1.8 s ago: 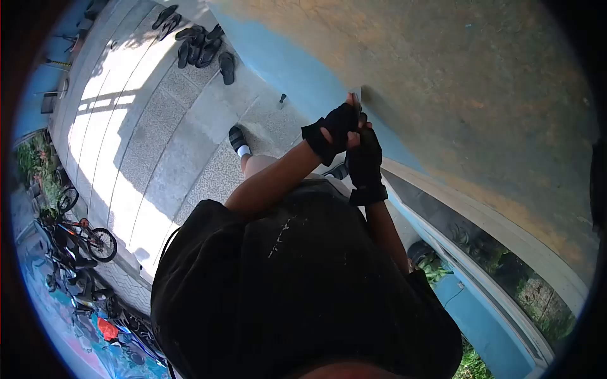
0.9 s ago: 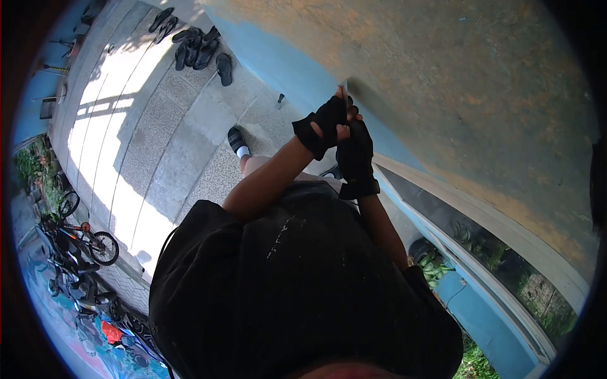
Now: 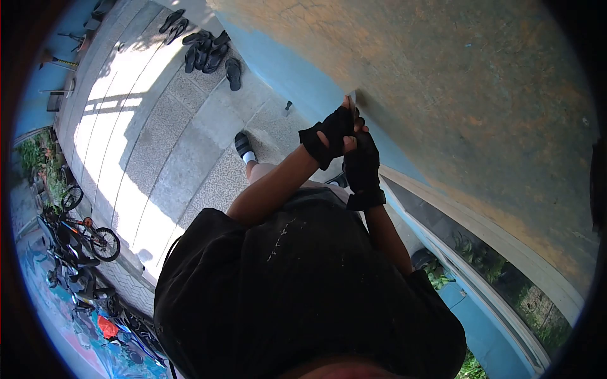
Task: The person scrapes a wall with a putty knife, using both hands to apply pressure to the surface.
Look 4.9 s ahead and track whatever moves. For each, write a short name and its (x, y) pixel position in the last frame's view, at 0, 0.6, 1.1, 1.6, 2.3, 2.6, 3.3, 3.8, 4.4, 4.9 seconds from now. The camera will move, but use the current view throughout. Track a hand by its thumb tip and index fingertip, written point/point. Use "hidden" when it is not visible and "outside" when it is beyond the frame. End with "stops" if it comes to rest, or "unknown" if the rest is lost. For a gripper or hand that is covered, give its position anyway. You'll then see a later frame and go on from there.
metal putty knife: (354, 105) (343, 98) (352, 104) (354, 107) (364, 136) (375, 136) (365, 122) (375, 135) (374, 136) (370, 132)
left hand: (348, 104)/(352, 123) (341, 92)/(350, 113) (342, 98)/(351, 120) (352, 112)/(355, 128) (337, 107)/(351, 120) (327, 101)/(334, 106) (372, 141)/(366, 115) (378, 153)/(375, 125) (374, 150)/(375, 121) (372, 146)/(374, 121)
right hand: (348, 137)/(350, 129) (341, 130)/(343, 122) (346, 135)/(348, 128) (347, 140)/(349, 131) (361, 163)/(364, 149) (372, 156)/(371, 145) (352, 148)/(360, 134) (364, 151)/(363, 153) (373, 149)/(364, 156) (371, 143)/(362, 152)

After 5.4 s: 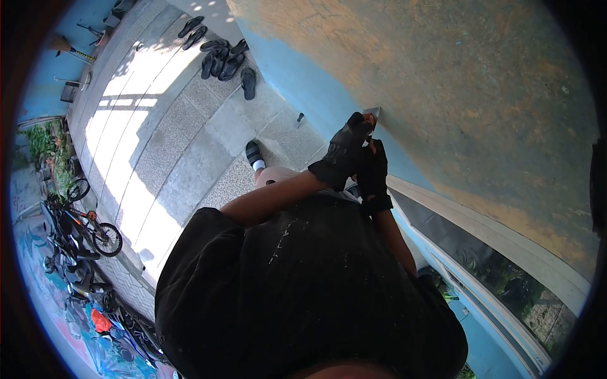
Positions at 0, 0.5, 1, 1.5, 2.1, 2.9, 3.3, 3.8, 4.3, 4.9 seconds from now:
metal putty knife: (371, 126) (365, 120) (361, 117) (362, 120) (355, 116) (355, 119) (355, 118) (352, 110) (327, 116) (333, 112)
left hand: (372, 143)/(374, 121) (365, 137)/(367, 116) (361, 135)/(364, 117) (361, 137)/(363, 112) (356, 131)/(357, 107) (356, 130)/(354, 114) (348, 135)/(353, 135) (346, 140)/(356, 142) (329, 133)/(351, 141) (301, 124)/(351, 139)
right hand: (367, 142)/(362, 149) (360, 137)/(358, 139) (352, 138)/(355, 133) (357, 136)/(354, 140) (349, 134)/(350, 130) (354, 133)/(358, 125) (351, 141)/(360, 118) (345, 139)/(357, 118) (327, 143)/(339, 117) (336, 142)/(342, 114)

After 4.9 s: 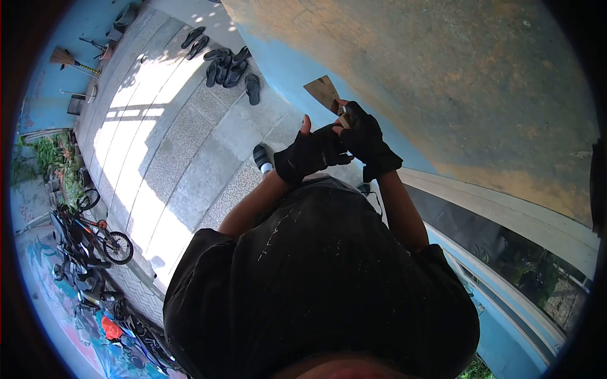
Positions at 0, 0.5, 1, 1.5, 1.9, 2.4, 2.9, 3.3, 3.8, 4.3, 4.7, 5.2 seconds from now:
metal putty knife: (330, 100) (337, 97) (334, 100) (334, 102) (336, 97) (305, 98) (317, 97) (322, 99) (331, 99) (316, 118) (321, 111) (361, 110)
left hand: (301, 114)/(349, 126) (291, 110)/(339, 110) (291, 109)/(334, 107) (285, 106)/(333, 101) (286, 104)/(326, 98) (313, 115)/(337, 113) (338, 143)/(339, 132) (341, 139)/(348, 124) (338, 133)/(342, 117) (342, 154)/(338, 114) (342, 150)/(336, 127) (339, 114)/(346, 111)
right hand: (336, 129)/(339, 102) (338, 125)/(344, 98) (336, 127)/(344, 100) (337, 129)/(344, 104) (335, 125)/(344, 99) (312, 129)/(316, 100) (323, 131)/(326, 100) (329, 132)/(331, 105) (336, 131)/(339, 105) (332, 144)/(327, 121) (335, 138)/(333, 116) (362, 136)/(362, 116)

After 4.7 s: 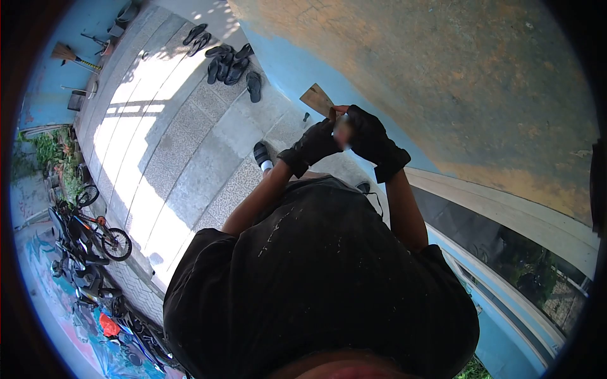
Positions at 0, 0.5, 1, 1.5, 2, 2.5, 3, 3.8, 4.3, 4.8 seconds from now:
metal putty knife: (324, 107) (364, 107) (370, 107) (369, 103) (367, 100) (365, 101) (362, 99) (366, 104) (360, 95) (366, 106)
left hand: (344, 147)/(339, 124) (342, 111)/(349, 108) (360, 101)/(379, 111) (359, 95)/(374, 114) (357, 92)/(371, 109) (361, 98)/(365, 114) (359, 92)/(361, 109) (358, 94)/(364, 110) (351, 87)/(360, 104) (355, 92)/(364, 109)
right hand: (338, 135)/(336, 112) (364, 133)/(365, 113) (365, 130)/(361, 128) (369, 117)/(365, 111) (366, 119)/(361, 116) (365, 123)/(363, 119) (362, 119)/(361, 115) (363, 121)/(360, 118) (359, 114)/(357, 111) (362, 124)/(361, 118)

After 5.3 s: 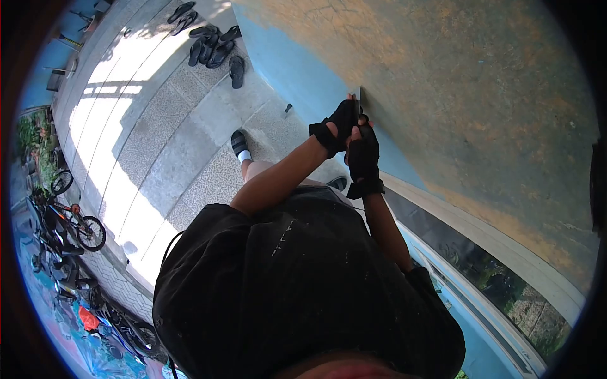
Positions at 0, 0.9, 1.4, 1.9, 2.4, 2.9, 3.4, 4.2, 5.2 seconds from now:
metal putty knife: (358, 107) (361, 112) (358, 106) (370, 113) (366, 111) (359, 106) stops
left hand: (349, 95)/(356, 115) (352, 93)/(362, 118) (343, 95)/(362, 112) (362, 115)/(380, 129) (360, 107)/(373, 129) (352, 98)/(361, 118) (350, 97)/(357, 119) (350, 91)/(357, 112) (349, 91)/(357, 114)
right hand: (356, 129)/(354, 123) (358, 128)/(354, 123) (359, 127)/(353, 121) (372, 133)/(360, 129) (362, 133)/(356, 125) (349, 129)/(353, 118) (345, 129)/(354, 116) stops

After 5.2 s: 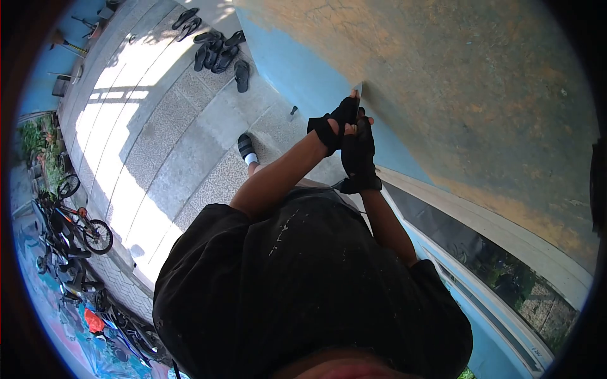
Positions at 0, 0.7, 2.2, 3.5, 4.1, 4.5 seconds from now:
metal putty knife: (358, 100) (344, 92) (355, 101) (362, 103) (353, 98) (352, 99)
left hand: (351, 88)/(359, 110) (340, 83)/(349, 103) (353, 91)/(353, 113) (355, 89)/(360, 112) (347, 87)/(351, 110) (349, 88)/(350, 111)
right hand: (347, 123)/(358, 109) (339, 113)/(349, 99) (350, 126)/(345, 126) (358, 123)/(352, 131) (351, 125)/(348, 126) (349, 123)/(346, 127)

